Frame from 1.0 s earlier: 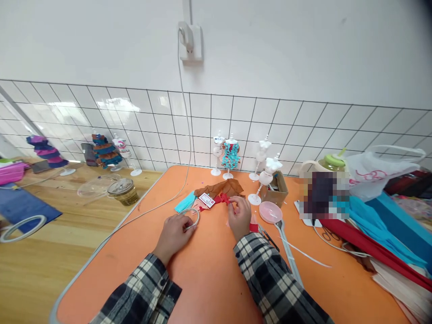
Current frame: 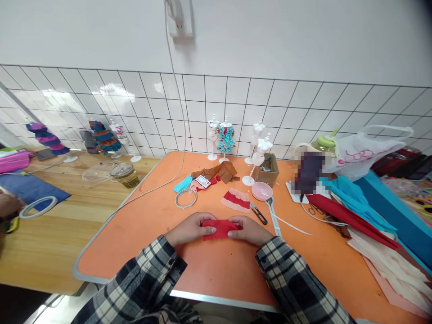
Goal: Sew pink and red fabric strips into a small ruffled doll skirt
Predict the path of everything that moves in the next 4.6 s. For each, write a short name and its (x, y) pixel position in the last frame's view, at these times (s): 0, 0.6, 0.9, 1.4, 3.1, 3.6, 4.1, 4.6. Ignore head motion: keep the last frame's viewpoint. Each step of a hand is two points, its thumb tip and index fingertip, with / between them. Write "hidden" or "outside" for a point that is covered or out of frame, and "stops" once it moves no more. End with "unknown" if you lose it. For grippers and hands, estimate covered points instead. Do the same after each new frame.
red fabric strip: (221, 229) (231, 217) (237, 203) (237, 203) (230, 233) stops
pink fabric strip: (195, 185) (195, 185) (195, 185) (195, 185) (192, 184) (189, 171) (220, 232) (216, 242)
left hand: (220, 232)/(217, 229) (219, 213)/(217, 214) (224, 195)/(221, 191) (224, 196)/(220, 198) (193, 177)/(189, 174) (182, 169)/(184, 169) (223, 224)/(217, 222) (210, 236)/(211, 229)
right hand: (227, 235)/(225, 228) (247, 217)/(244, 213) (250, 208)/(251, 216) (252, 211)/(252, 218) (254, 234)/(247, 235) (254, 233)/(248, 230) (230, 232)/(224, 221) (233, 235)/(230, 234)

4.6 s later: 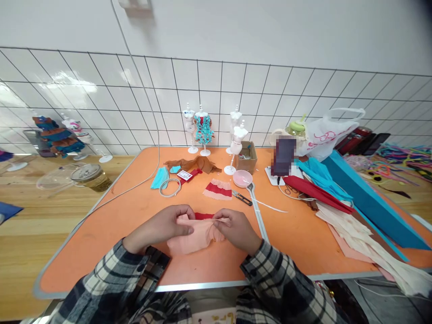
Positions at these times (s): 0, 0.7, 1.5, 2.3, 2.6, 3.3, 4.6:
pink fabric strip: (196, 235) (200, 208) (202, 206) (203, 207) (203, 208) (204, 206) (190, 184)
black thread snips: (242, 198) (242, 198) (242, 198) (242, 198) (242, 198) hidden (209, 198)
left hand: (190, 230)/(191, 223) (186, 207)/(180, 204) (187, 209)/(179, 207) (182, 219)/(179, 212) unknown
right hand: (214, 225)/(212, 224) (220, 202)/(222, 208) (217, 213)/(219, 196) (224, 208)/(220, 199) (226, 208)/(222, 198) (228, 206)/(225, 197) (210, 198)/(214, 205)

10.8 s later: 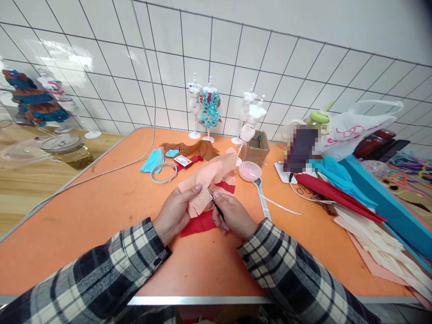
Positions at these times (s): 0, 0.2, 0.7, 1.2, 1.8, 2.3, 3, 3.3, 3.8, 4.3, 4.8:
pink fabric strip: (205, 179) (205, 181) (203, 183) (204, 186) (204, 188) (205, 188) (204, 192) stops
left hand: (206, 186)/(210, 176) (205, 185)/(211, 182) (208, 191)/(217, 178) (212, 194)/(219, 174) (210, 194)/(218, 177) (211, 194)/(222, 186) (201, 185)/(193, 186) (204, 193)/(196, 202) (207, 203)/(204, 198) (206, 200)/(204, 196) (204, 196)/(203, 194)
right hand: (211, 190)/(209, 207) (210, 191)/(210, 208) (212, 189)/(207, 206) (212, 188)/(212, 206) (212, 188)/(211, 208) (211, 189)/(212, 209) (212, 193)/(213, 208) (211, 196)/(215, 211) stops

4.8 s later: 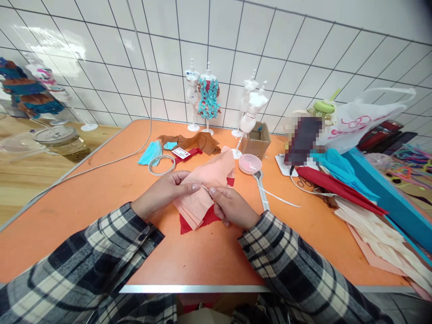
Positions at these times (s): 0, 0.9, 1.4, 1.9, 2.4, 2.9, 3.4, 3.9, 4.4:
pink fabric strip: (205, 185) (205, 187) (205, 184) (201, 186) (201, 185) (201, 189) (202, 190) (205, 194) (204, 194)
left hand: (201, 188)/(201, 186) (203, 184)/(205, 184) (205, 189)/(207, 175) (200, 176)/(200, 183) (199, 176)/(197, 181) (201, 188)/(206, 171) (202, 185)/(207, 170) (207, 190)/(212, 172) (205, 187)/(209, 169)
right hand: (206, 188)/(214, 206) (206, 189)/(209, 205) (207, 187)/(211, 205) (207, 189)/(207, 204) (207, 188)/(206, 205) (212, 186)/(210, 202) (210, 188)/(201, 199) (208, 188)/(211, 208) (207, 186)/(212, 206)

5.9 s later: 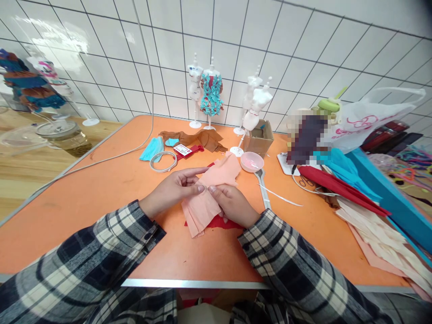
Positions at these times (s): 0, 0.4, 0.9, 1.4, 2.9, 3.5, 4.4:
right hand: (206, 186)/(214, 207) (207, 186)/(216, 209) (205, 186)/(216, 208) (207, 183)/(215, 205) (205, 186)/(213, 205) (204, 187)/(213, 202) (205, 186)/(201, 197)

